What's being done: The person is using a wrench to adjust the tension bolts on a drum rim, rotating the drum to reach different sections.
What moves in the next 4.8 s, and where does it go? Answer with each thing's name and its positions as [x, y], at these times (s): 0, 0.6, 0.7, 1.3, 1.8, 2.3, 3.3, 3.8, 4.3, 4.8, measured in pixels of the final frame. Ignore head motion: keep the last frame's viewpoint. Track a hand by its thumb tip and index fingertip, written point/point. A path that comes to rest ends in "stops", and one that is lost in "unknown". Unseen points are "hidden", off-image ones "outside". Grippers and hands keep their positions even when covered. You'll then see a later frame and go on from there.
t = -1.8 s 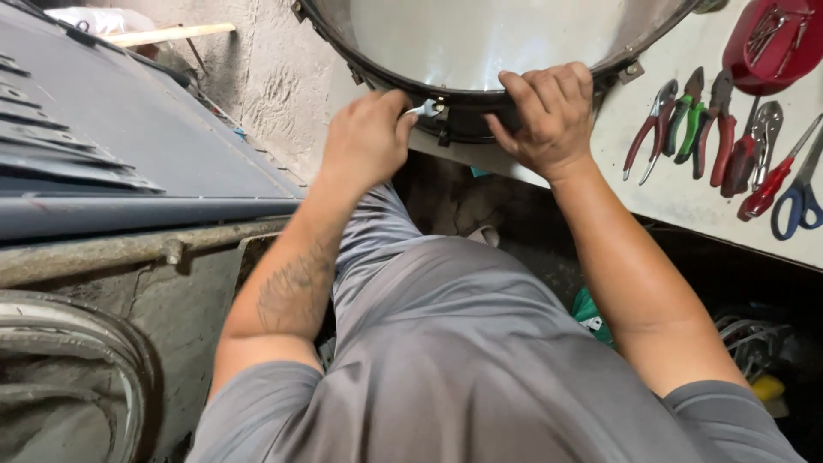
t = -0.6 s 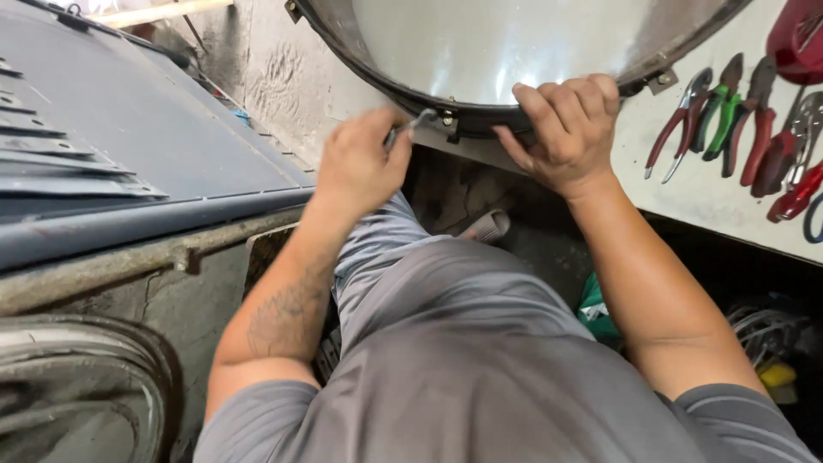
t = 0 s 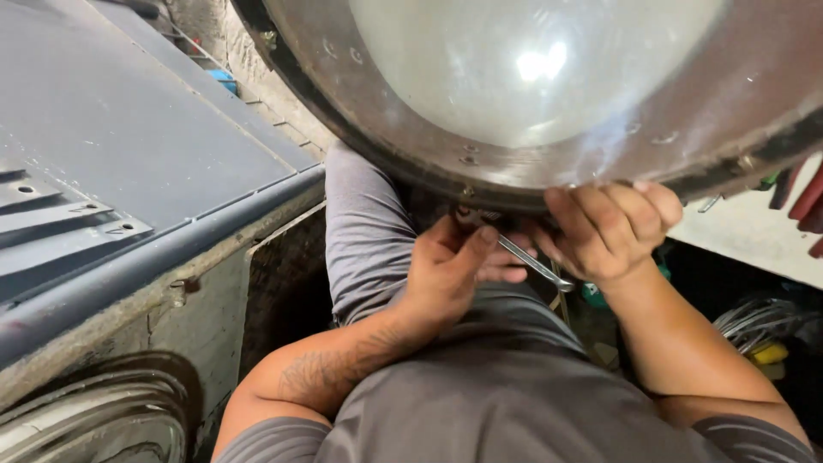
drum with clear head and black rim: [534, 77] [533, 84] [545, 91] [588, 158] [588, 187] [592, 190] [599, 194] [589, 194] stops
small silver wrench: [521, 255] [428, 214] [418, 214] [526, 260] [449, 249] [524, 290] [525, 288] [461, 259] [525, 281] [456, 240]
left hand: [486, 234]/[497, 218] [415, 220]/[415, 209] [414, 228]/[414, 220] [500, 242]/[500, 239] [439, 263]/[437, 240] [512, 274]/[515, 266] [512, 272]/[516, 262] [450, 268]/[442, 258] [510, 268]/[512, 255] [445, 254]/[441, 246]
right hand: [525, 209]/[551, 193] [523, 200]/[536, 195] [512, 210]/[547, 197] [537, 249]/[567, 215] [559, 246]/[589, 239] [562, 253]/[593, 243] [563, 255]/[597, 248] stops

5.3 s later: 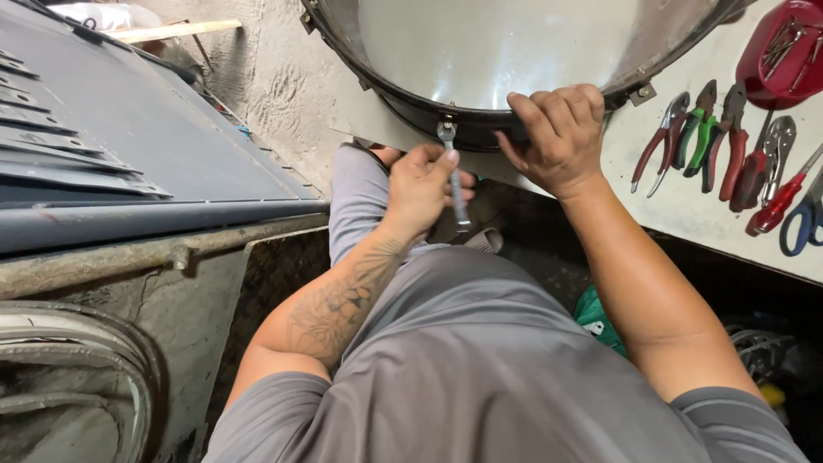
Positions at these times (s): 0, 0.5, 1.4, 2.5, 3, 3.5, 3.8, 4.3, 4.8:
small silver wrench: [455, 177] [437, 172] [489, 158] [487, 160] [433, 140] [455, 175] [496, 154] [430, 126] [483, 166]
left hand: [450, 154]/[452, 154] [446, 149]/[449, 150] [465, 136]/[470, 143] [463, 138]/[472, 144] [431, 147]/[435, 140] [449, 154]/[456, 154] [470, 136]/[481, 142] [422, 137]/[408, 140] [471, 145]/[477, 149]

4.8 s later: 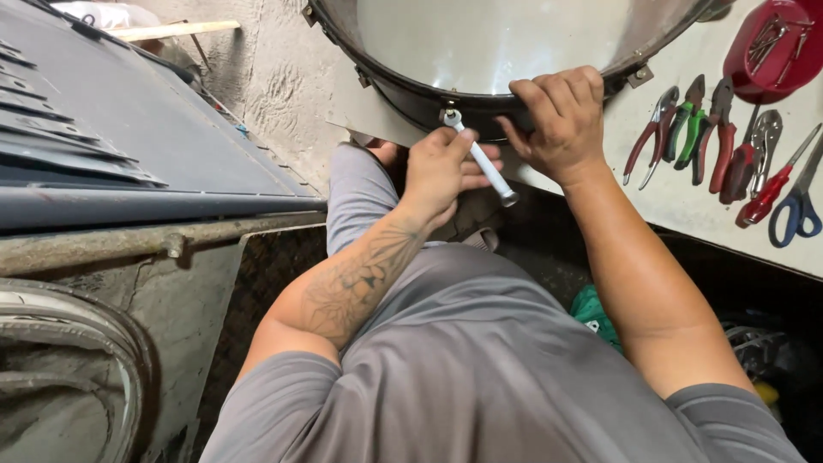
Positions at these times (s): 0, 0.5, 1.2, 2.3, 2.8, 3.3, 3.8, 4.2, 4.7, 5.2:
small silver wrench: [480, 157] [430, 120] [491, 145] [498, 145] [437, 115] [483, 159] [431, 117] [456, 167] [463, 166] [431, 159]
left hand: [467, 136]/[474, 140] [425, 124]/[420, 128] [468, 128]/[476, 135] [472, 129]/[480, 136] [430, 118]/[409, 122] [467, 138]/[473, 141] [421, 120]/[414, 134] [452, 151]/[459, 155] [463, 138]/[455, 148] [432, 151]/[436, 153]

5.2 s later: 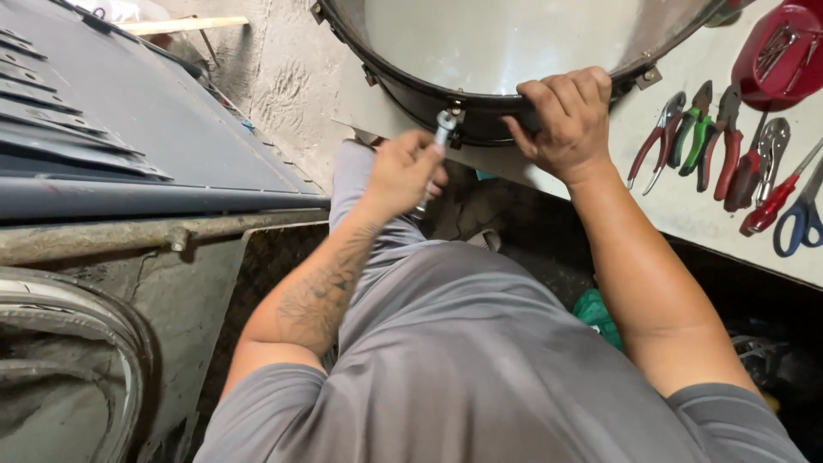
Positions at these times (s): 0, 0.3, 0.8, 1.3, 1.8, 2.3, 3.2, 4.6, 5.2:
drum with clear head and black rim: [508, 45] [505, 43] [506, 48] [505, 7] outside outside [457, 74] [447, 54] [430, 8]
small silver wrench: [435, 157] [483, 158] [433, 127] [375, 147] [379, 84] [366, 58] [494, 111] [366, 146] [341, 2]
left hand: [435, 149]/[440, 150] [473, 140]/[480, 142] [430, 133]/[433, 141] [388, 173]/[383, 173] [384, 153]/[387, 144] [379, 130]/[363, 140] [477, 119]/[471, 106] [394, 156]/[380, 146] [345, 45]/[326, 21]
right hand: [506, 108]/[523, 84] [503, 109]/[520, 85] [503, 113]/[520, 91] [486, 104]/[501, 77] [481, 95]/[487, 85] [481, 105]/[477, 95] [541, 117]/[543, 101] [541, 164]/[539, 167] [557, 71]/[546, 91]

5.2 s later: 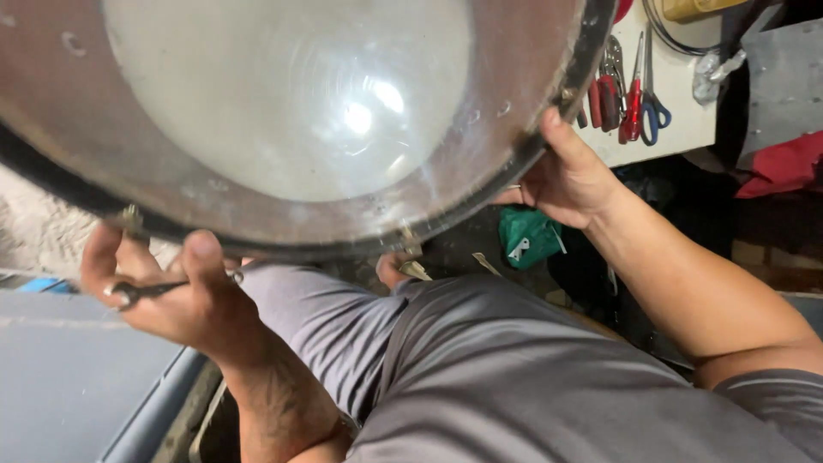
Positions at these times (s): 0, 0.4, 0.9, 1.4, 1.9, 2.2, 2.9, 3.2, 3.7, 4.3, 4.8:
drum with clear head and black rim: [289, 103] [293, 95] [337, 22] stops
small silver wrench: [167, 287] [181, 244] [164, 338] [478, 265] [562, 153] [572, 156] stops
large pliers with red and black handles: [634, 76] [634, 76] [634, 76] [634, 76] [634, 76] [634, 76] [634, 76] [634, 76] [633, 49] [768, 84] [572, 311]
left hand: [186, 249]/[111, 226] [206, 243]/[115, 216] [168, 295]/[83, 280] [451, 284]/[452, 263] [548, 177]/[536, 152] [535, 212]/[534, 188] [437, 294]/[429, 275] [434, 293]/[423, 277] [425, 312]/[412, 295] [661, 282]/[657, 217] [573, 355]/[523, 275]
right hand: [550, 122]/[489, 110] [533, 153]/[503, 126] [544, 174]/[507, 167] [648, 116]/[658, 103] [591, 160]/[599, 147] [643, 133]/[656, 111] [601, 106]/[602, 109] [565, 130]/[584, 112] [628, 63]/[641, 57] [776, 111]/[788, 84] [623, 235]/[545, 203]

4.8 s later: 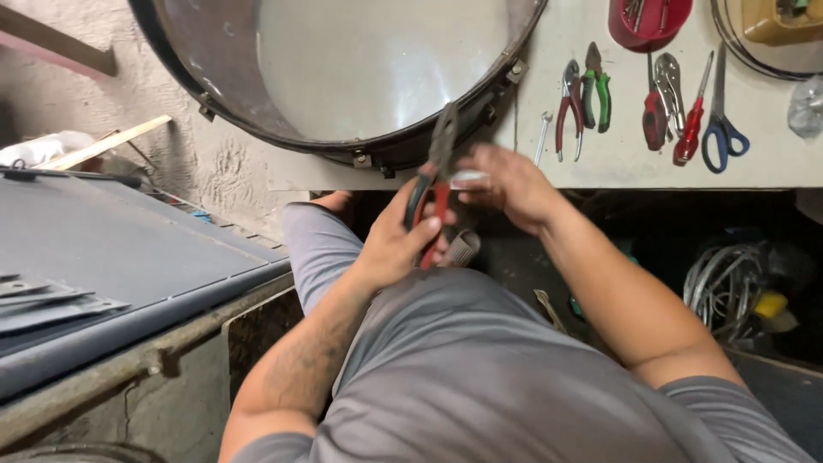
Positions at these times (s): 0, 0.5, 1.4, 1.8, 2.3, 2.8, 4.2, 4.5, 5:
drum with clear head and black rim: [341, 64] [347, 79] [345, 70] [347, 77] [341, 75] [347, 61] [326, 75] [339, 84] [322, 48]
large pliers with red and black handles: [435, 183] [395, 170] [363, 130] [390, 146] [365, 123] [356, 103] [183, 167] [177, 172] [337, 256]
left hand: [437, 221]/[430, 175] [399, 249]/[369, 161] [378, 212]/[342, 137] [385, 212]/[361, 137] [369, 201]/[339, 156] [361, 189]/[321, 147] [189, 152]/[203, 151] [178, 157]/[178, 143] [315, 243]/[311, 203]
right hand: [489, 147]/[476, 146] [462, 85]/[456, 94] [458, 86]/[446, 96] [455, 91]/[446, 104] [449, 98]/[442, 106] [453, 88]/[446, 98] [464, 107]/[461, 109] [467, 114]/[470, 102] [448, 105]/[443, 114]

